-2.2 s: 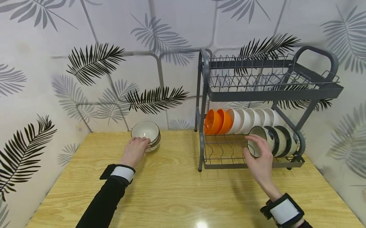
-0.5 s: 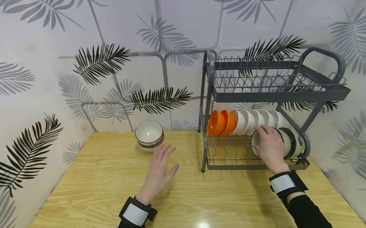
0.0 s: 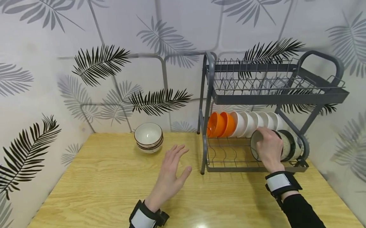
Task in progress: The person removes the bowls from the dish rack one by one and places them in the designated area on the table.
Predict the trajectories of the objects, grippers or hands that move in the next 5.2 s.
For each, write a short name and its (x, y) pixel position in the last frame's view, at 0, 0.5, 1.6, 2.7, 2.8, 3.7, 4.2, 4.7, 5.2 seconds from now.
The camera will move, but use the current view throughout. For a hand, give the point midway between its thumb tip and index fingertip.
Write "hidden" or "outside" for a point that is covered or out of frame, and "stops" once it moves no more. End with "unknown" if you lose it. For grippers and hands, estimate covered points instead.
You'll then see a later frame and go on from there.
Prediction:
gray-green bowl with blue fish: (263, 144) (260, 142) hidden (203, 169) (202, 169) (195, 164) (182, 160) (172, 159) (159, 155)
left hand: (190, 154) (186, 152) (199, 167) (208, 180) (207, 179) (199, 179) (186, 176) (176, 173) (167, 167)

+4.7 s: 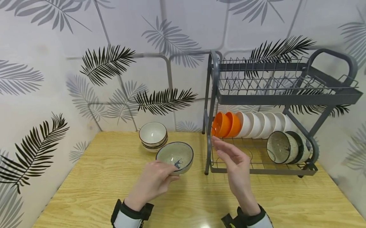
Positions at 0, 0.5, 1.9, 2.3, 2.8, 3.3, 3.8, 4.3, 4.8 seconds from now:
gray-green bowl with blue fish: (175, 158) (162, 154) (182, 152) (183, 143) stops
left hand: (180, 172) (170, 167) (186, 162) (188, 152) (189, 148) (195, 161) (194, 169) (193, 174) (193, 177)
right hand: (215, 143) (217, 143) (220, 142) (220, 142) (227, 141) (259, 139) (270, 135) (270, 135) (273, 133)

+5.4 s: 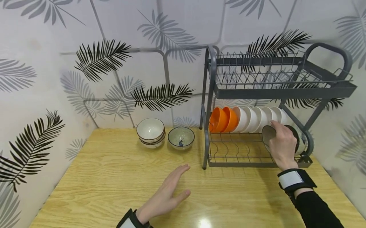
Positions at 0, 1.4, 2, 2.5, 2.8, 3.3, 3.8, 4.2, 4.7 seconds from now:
gray-green bowl with blue fish: (275, 140) (271, 143) (253, 157) (233, 173) (225, 181) (217, 187) (211, 180) (191, 165) (179, 145)
right hand: (269, 127) (279, 132) (254, 142) (233, 155) (224, 160) (216, 164) (216, 157) (223, 160) (235, 163)

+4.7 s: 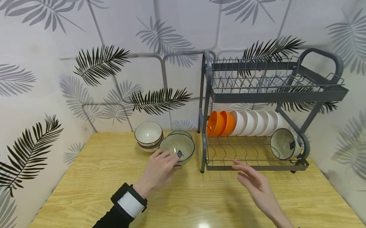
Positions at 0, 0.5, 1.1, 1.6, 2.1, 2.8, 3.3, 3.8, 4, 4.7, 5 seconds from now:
gray-green bowl with blue fish: (177, 148) (178, 135) (182, 135) (179, 138) stops
left hand: (180, 161) (182, 145) (187, 144) (186, 145) (187, 144) (188, 153) (189, 162) (190, 166) unknown
right hand: (232, 166) (240, 169) (243, 171) (242, 171) (249, 165) (266, 150) (270, 144) (273, 140) (273, 138) (274, 134) (275, 132)

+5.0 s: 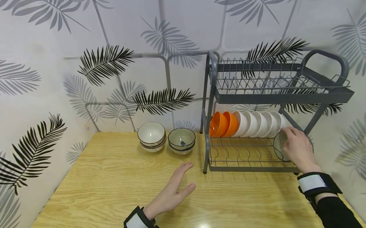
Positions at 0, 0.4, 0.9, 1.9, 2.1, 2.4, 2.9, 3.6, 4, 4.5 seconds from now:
gray-green bowl with blue fish: (287, 146) (287, 146) (287, 145) (286, 143) (285, 143) (283, 144) (276, 149) (266, 158) (260, 162) (251, 166)
right hand: (279, 133) (278, 133) (280, 132) (283, 132) (285, 130) (287, 129) (279, 134) (267, 141) (261, 143) (251, 146)

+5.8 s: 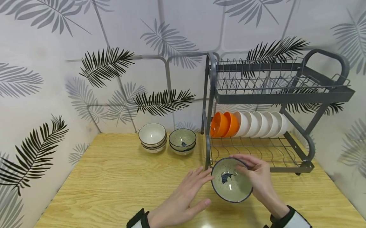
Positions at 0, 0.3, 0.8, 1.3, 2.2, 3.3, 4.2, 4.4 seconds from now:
gray-green bowl with blue fish: (232, 180) (230, 181) (229, 184) (228, 187) (224, 192) (223, 196) (219, 192) (220, 192)
left hand: (211, 182) (211, 182) (213, 187) (211, 196) (212, 199) stops
right hand: (231, 156) (229, 158) (227, 160) (226, 162) (221, 167) (218, 170) stops

